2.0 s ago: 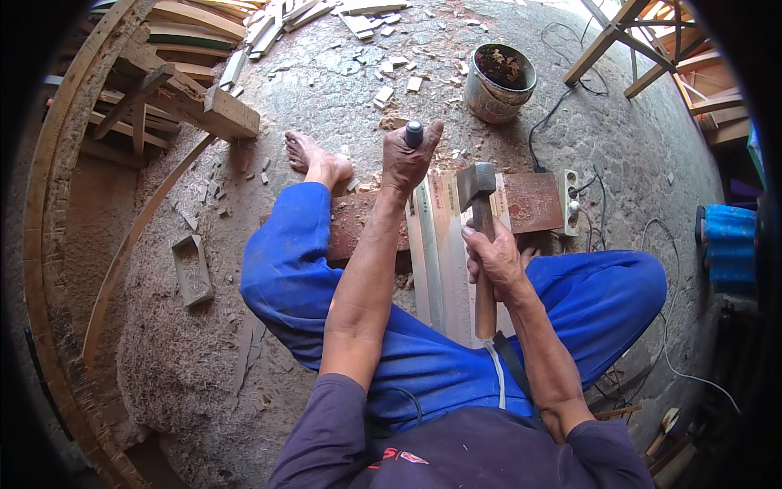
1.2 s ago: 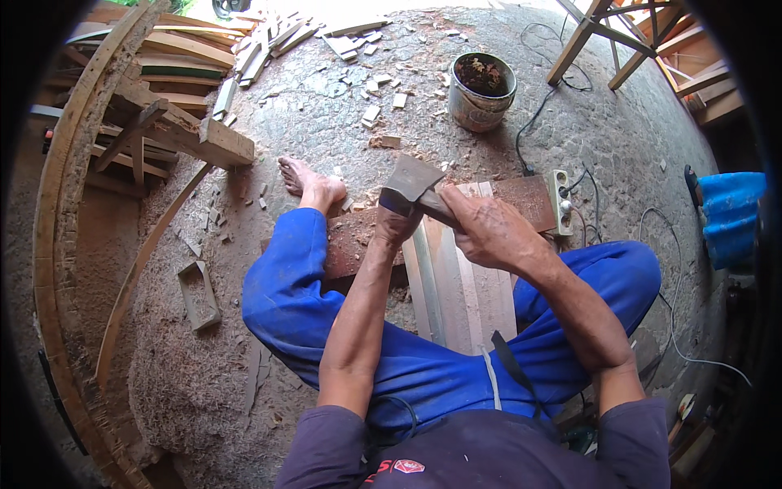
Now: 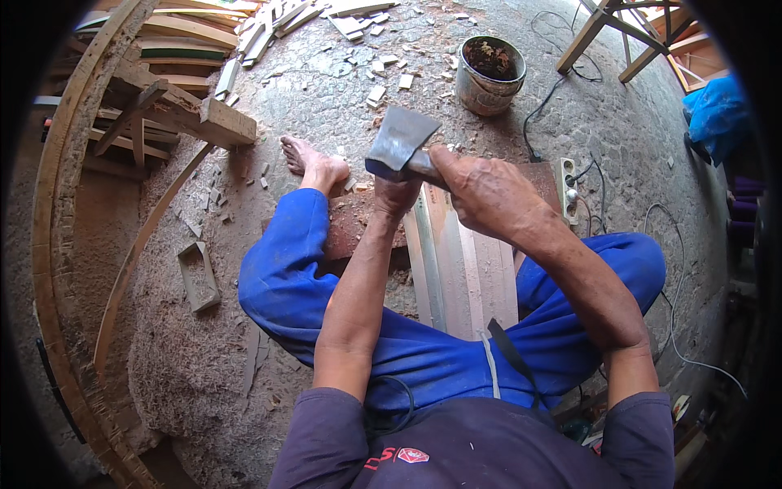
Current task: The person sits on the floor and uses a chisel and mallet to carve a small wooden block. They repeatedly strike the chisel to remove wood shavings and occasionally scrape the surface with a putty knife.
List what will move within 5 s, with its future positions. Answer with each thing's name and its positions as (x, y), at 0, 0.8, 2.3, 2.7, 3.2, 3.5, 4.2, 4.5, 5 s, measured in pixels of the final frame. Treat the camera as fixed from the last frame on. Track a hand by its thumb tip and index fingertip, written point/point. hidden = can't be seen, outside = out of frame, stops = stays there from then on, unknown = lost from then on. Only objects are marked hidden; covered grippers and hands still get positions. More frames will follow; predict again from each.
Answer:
hatchet with wooden handle: (428, 166) (532, 199) (497, 196) (401, 153) (432, 134) (470, 140) (430, 143) (417, 149) (419, 102)
wide chisel with blue handle: hidden (397, 105) (381, 149) (381, 151) (380, 153) (378, 149) (391, 153) (396, 153) (404, 153)
left hand: (427, 161)/(422, 161) (419, 101)/(403, 98) (398, 128)/(399, 155) (407, 141)/(397, 134) (405, 135)/(405, 151) (399, 132)/(396, 158) (409, 141)/(406, 156) (418, 132)/(414, 129) (424, 138)/(419, 161)
right hand: (463, 189)/(448, 159) (508, 229)/(509, 193) (484, 218)/(484, 178) (445, 160)/(420, 143) (454, 159)/(426, 116) (471, 175)/(457, 119) (441, 175)/(422, 124) (444, 164)/(417, 133) (432, 138)/(410, 85)

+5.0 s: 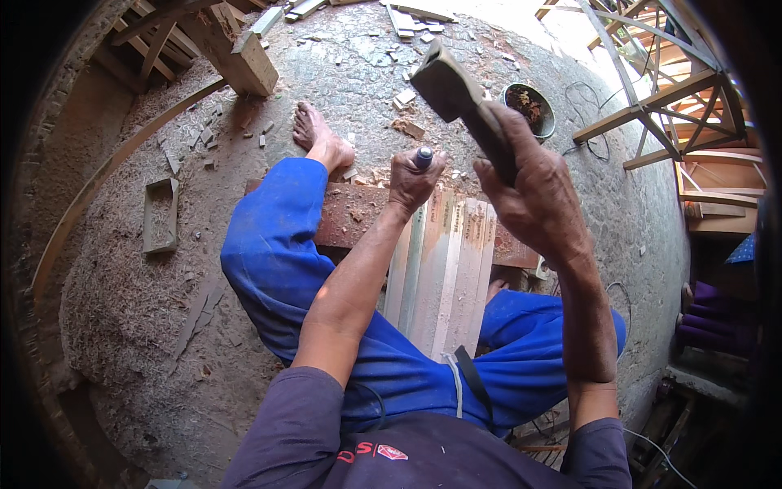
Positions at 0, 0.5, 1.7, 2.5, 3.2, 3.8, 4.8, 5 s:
hatchet with wooden handle: (486, 128) (468, 199) (489, 174) (461, 220) (492, 227) (488, 157) (469, 218) (489, 168)
wide chisel with blue handle: (420, 163) (414, 189) (413, 181) (411, 177) (398, 164) (409, 172) stops
left hand: (445, 155)/(432, 175) (443, 179)/(426, 192) (439, 172)/(423, 189) (441, 177)/(436, 183) (427, 150)/(414, 175) (436, 164)/(428, 177) stops
right hand: (483, 165)/(486, 110) (466, 221)/(466, 182) (479, 202)/(485, 142) (469, 244)/(467, 207) (473, 247)/(480, 205) (480, 188)/(496, 124) (468, 240)/(471, 199) (484, 200)/(493, 155)

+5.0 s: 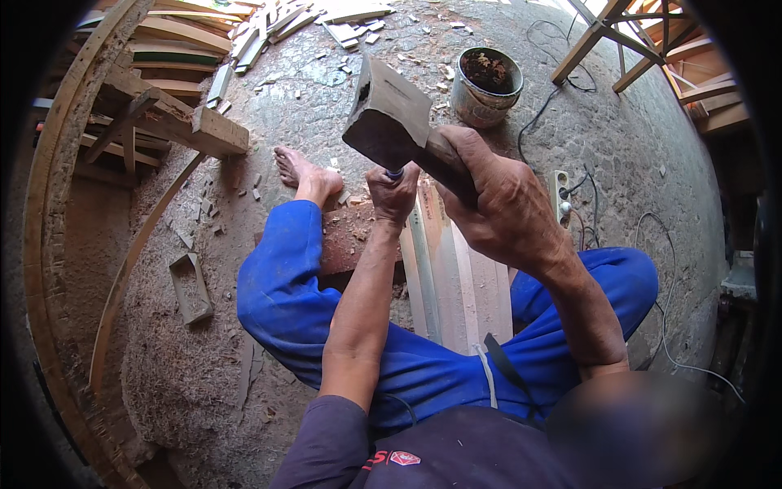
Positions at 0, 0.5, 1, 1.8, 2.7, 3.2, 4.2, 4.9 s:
hatchet with wooden handle: (440, 159) (460, 212) (570, 204) (494, 232) (502, 228) (496, 228) (489, 235) (414, 198)
wide chisel with blue handle: (393, 175) (374, 188) (464, 257) (471, 262) stops
narrow chisel with mushroomed wooden handle: hidden hidden hidden (347, 359) (391, 156) (388, 159) (359, 183) hidden
left hand: (414, 165)/(409, 174) (397, 170)/(391, 193) (499, 306)/(505, 291) (357, 362)/(337, 358) (418, 154)/(403, 147) (417, 154)/(397, 142) (378, 164)/(377, 170) (418, 185)/(410, 168)
right hand: (447, 193)/(439, 145) (464, 240)/(457, 200) (549, 217)/(554, 189) (476, 253)/(475, 226) (484, 251)/(483, 220) (479, 252)/(479, 222) (471, 257)/(473, 230) (459, 214)/(436, 170)

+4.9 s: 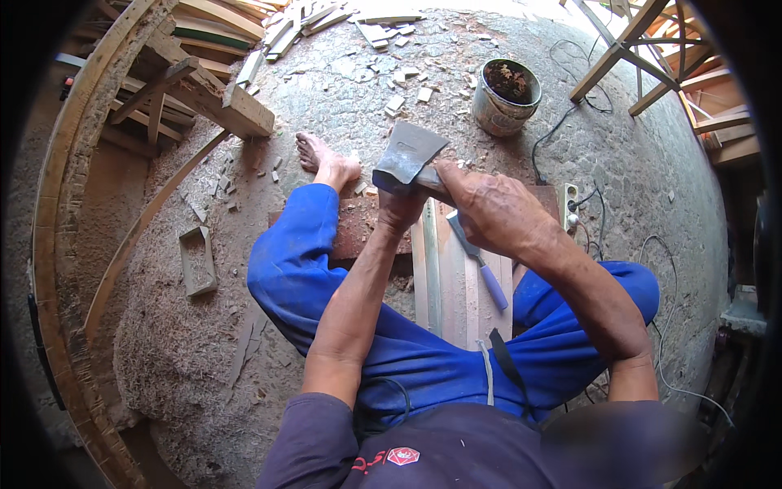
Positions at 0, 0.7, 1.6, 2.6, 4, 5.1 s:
hatchet with wooden handle: (433, 180) (453, 180) (513, 229) (511, 222) (433, 141) (455, 86)
narrow chisel with mushroomed wooden handle: hidden hidden (417, 195) (400, 190) hidden (406, 132)
left hand: (437, 173)/(431, 157) (449, 173)/(444, 157) (449, 169)/(432, 174) (434, 172)/(421, 172) (435, 135)/(425, 122) (421, 105)/(418, 104)
right hand: (473, 199)/(456, 155) (479, 208)/(469, 170) (502, 248)/(506, 207) (490, 242)/(497, 207) (466, 155)/(454, 137) (460, 116)/(453, 78)

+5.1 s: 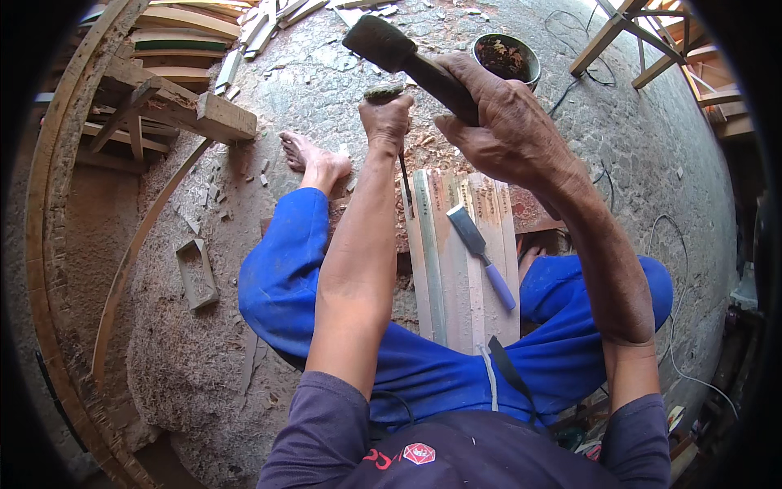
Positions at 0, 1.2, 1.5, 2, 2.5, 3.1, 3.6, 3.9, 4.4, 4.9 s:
hatchet with wooden handle: (437, 83) (472, 91) (415, 90) (421, 70) (430, 68) (436, 68) (486, 169) (501, 188) (490, 182) (497, 189)
left hand: (407, 101)/(404, 100) (413, 110)/(408, 107) (410, 104)/(407, 104) (407, 105)/(405, 104) (405, 109)/(405, 108) (404, 110)/(399, 110) (394, 109)/(391, 111) (411, 112)/(410, 113) (391, 113)/(394, 118) (400, 112)/(401, 118)
right hand: (446, 120)/(434, 74) (476, 123)/(467, 85) (441, 110)/(418, 70) (441, 87)/(419, 58) (447, 90)/(429, 62) (443, 95)/(434, 69) (473, 173)/(481, 154) (495, 191)/(501, 174) (484, 196)/(490, 179) (484, 196)/(494, 180)

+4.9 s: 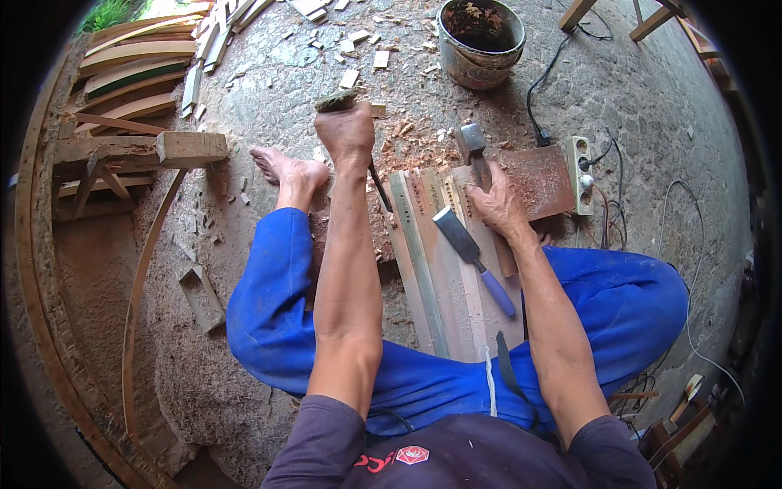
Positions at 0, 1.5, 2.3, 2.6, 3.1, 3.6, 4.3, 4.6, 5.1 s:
hatchet with wooden handle: (481, 174) (464, 182) (478, 173) (462, 164) (424, 279) (477, 220) (497, 235) (491, 228) (491, 227)
narrow chisel with mushroomed wooden handle: (357, 144) (343, 150) (240, 112) (149, 204) (165, 256) (229, 107) (346, 210) (359, 208) (357, 202)
left hand: (353, 106)/(355, 113) (357, 101)/(356, 106) (231, 52)/(229, 55) (134, 152)/(139, 156) (126, 203)/(131, 197) (260, 11)/(251, 32) (392, 173)/(370, 183) (403, 174)/(381, 185) (403, 169)/(383, 183)
right hand: (466, 185)/(476, 162) (462, 190)/(469, 168) (469, 184)/(478, 166) (456, 187)/(459, 159) (428, 301)/(431, 289) (464, 250)/(465, 223) (475, 262)/(484, 227) (469, 252)/(475, 220) (469, 248)/(475, 219)

